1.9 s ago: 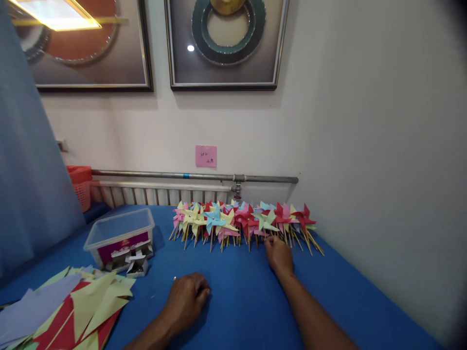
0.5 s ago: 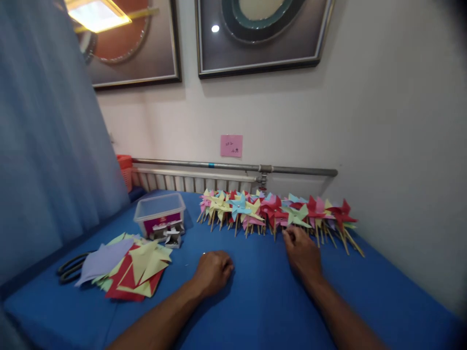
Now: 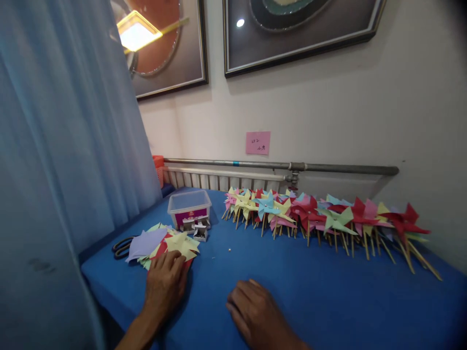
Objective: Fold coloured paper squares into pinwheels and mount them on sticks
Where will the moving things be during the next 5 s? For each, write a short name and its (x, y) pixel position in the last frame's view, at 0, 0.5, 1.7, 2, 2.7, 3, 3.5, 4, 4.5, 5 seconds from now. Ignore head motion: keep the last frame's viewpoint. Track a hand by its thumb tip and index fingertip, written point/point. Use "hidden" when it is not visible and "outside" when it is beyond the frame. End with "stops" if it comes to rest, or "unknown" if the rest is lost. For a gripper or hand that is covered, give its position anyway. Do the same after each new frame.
pale yellow pinwheel paper: (182, 244) (180, 242) (271, 243) (270, 256) (274, 258) (274, 259) (275, 256) (268, 260) stops
left hand: (184, 265)/(189, 262) (174, 256)/(177, 261) (253, 239)/(250, 241) (256, 244)/(253, 247) (261, 252)/(261, 253) (259, 256)/(264, 258) (264, 252)/(262, 253) (268, 256)/(257, 257) stops
right hand: (231, 301)/(229, 309) (238, 292)/(236, 300) (277, 245)/(269, 240) (271, 248)/(268, 246) (269, 250)/(267, 250) (272, 248)/(266, 252) (269, 252)/(267, 249) (262, 254)/(261, 252) (265, 251)/(262, 252) (265, 250)/(261, 254)

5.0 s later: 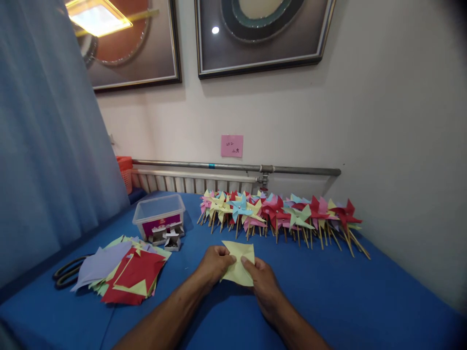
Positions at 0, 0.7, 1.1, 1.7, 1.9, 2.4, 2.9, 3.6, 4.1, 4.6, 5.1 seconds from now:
pale yellow pinwheel paper: (239, 262) (240, 267) (239, 267) (239, 268) (239, 268) (239, 271) (239, 271) (240, 271) (239, 270) (230, 255) (233, 257)
left hand: (239, 257)/(229, 260) (238, 262)/(230, 263) (235, 262)/(229, 262) (235, 263)/(230, 263) (234, 263)/(230, 263) (236, 264)/(230, 265) (236, 264)/(230, 264) (241, 259)/(231, 265) (239, 261)/(230, 264) (229, 248)/(224, 250) (235, 252)/(227, 254)
right hand: (238, 253)/(235, 257) (248, 243)/(233, 246) (245, 248)/(237, 250) (238, 255)/(242, 251) (238, 255)/(243, 251) (238, 256)/(242, 253) (238, 260)/(242, 253) (241, 259)/(244, 252) (241, 258)/(243, 251) (241, 254)/(238, 246) (234, 258)/(237, 243)

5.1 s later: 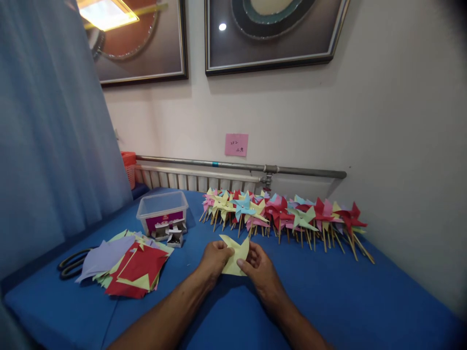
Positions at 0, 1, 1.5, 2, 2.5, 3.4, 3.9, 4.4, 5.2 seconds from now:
pale yellow pinwheel paper: (236, 256) (240, 260) (241, 261) (240, 263) (228, 250) (236, 252) (238, 254) (239, 257) (248, 254)
left hand: (237, 250)/(230, 253) (240, 256)/(235, 256) (243, 254)/(235, 258) (243, 259)/(238, 258) (230, 243)/(224, 244) (238, 252)/(235, 253) (239, 253)/(235, 254) (235, 245)/(231, 252) (202, 253)/(206, 255)
right hand: (237, 257)/(240, 242) (239, 254)/(242, 250) (239, 253)/(245, 249) (237, 254)/(243, 249) (236, 268)/(235, 255) (239, 257)/(241, 267) (237, 254)/(241, 245) (241, 255)/(242, 248) (250, 251)/(252, 245)

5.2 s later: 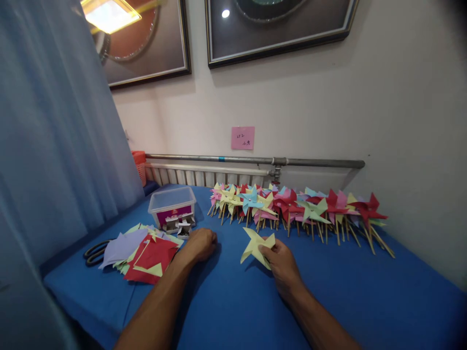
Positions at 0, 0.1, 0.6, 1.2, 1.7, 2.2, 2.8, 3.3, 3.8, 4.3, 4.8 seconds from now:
left hand: (211, 245)/(215, 248) (211, 244)/(214, 246) (216, 243)/(221, 246) (251, 246)/(247, 246) (252, 247)/(247, 248) (253, 248)/(246, 248) (250, 247)/(245, 247) (249, 247)/(246, 248) (249, 247)/(246, 247) (248, 245)/(245, 246) (243, 235)/(238, 238)
right hand: (258, 244)/(260, 238) (258, 243)/(259, 238) (256, 244)/(258, 239) (252, 243)/(256, 238) (250, 243)/(254, 238) (248, 245)/(252, 239) (248, 245)/(251, 239) (249, 245)/(252, 239) (249, 245)/(252, 241) (248, 244)/(251, 240) (252, 242)/(256, 239)

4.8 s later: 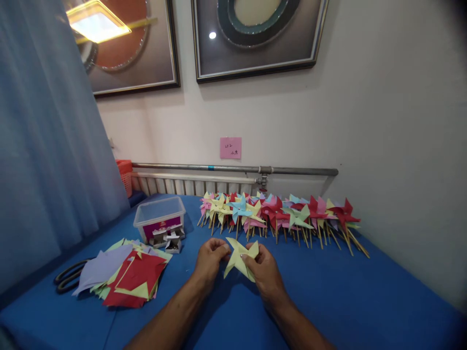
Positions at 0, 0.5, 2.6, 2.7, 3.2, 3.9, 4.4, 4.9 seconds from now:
thin wooden stick: hidden hidden hidden (196, 213) (218, 239) (222, 241) hidden hidden
left hand: (233, 246)/(228, 249) (242, 261)/(236, 259) (173, 205)/(175, 206) (190, 221)/(193, 222) (216, 241)/(217, 247) (218, 243)/(220, 249) (225, 256)/(229, 261) (228, 260)/(230, 264)

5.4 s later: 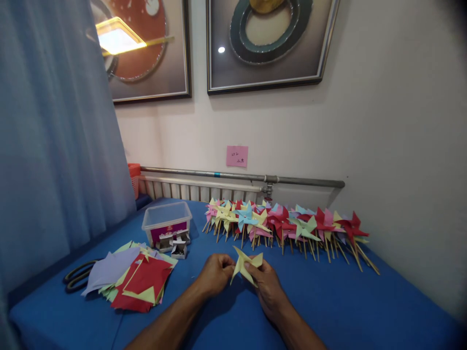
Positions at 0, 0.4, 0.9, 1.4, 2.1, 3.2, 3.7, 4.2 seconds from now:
pale yellow pinwheel paper: (245, 263) (245, 264) (245, 265) (246, 264) (246, 262) (251, 258) (247, 245) (251, 243)
right hand: (242, 260)/(246, 258) (242, 261)/(247, 259) (242, 261)/(246, 260) (244, 261)/(247, 259) (244, 259)/(247, 256) (249, 255)/(253, 254) (262, 246)/(263, 249) (240, 260)/(240, 267)

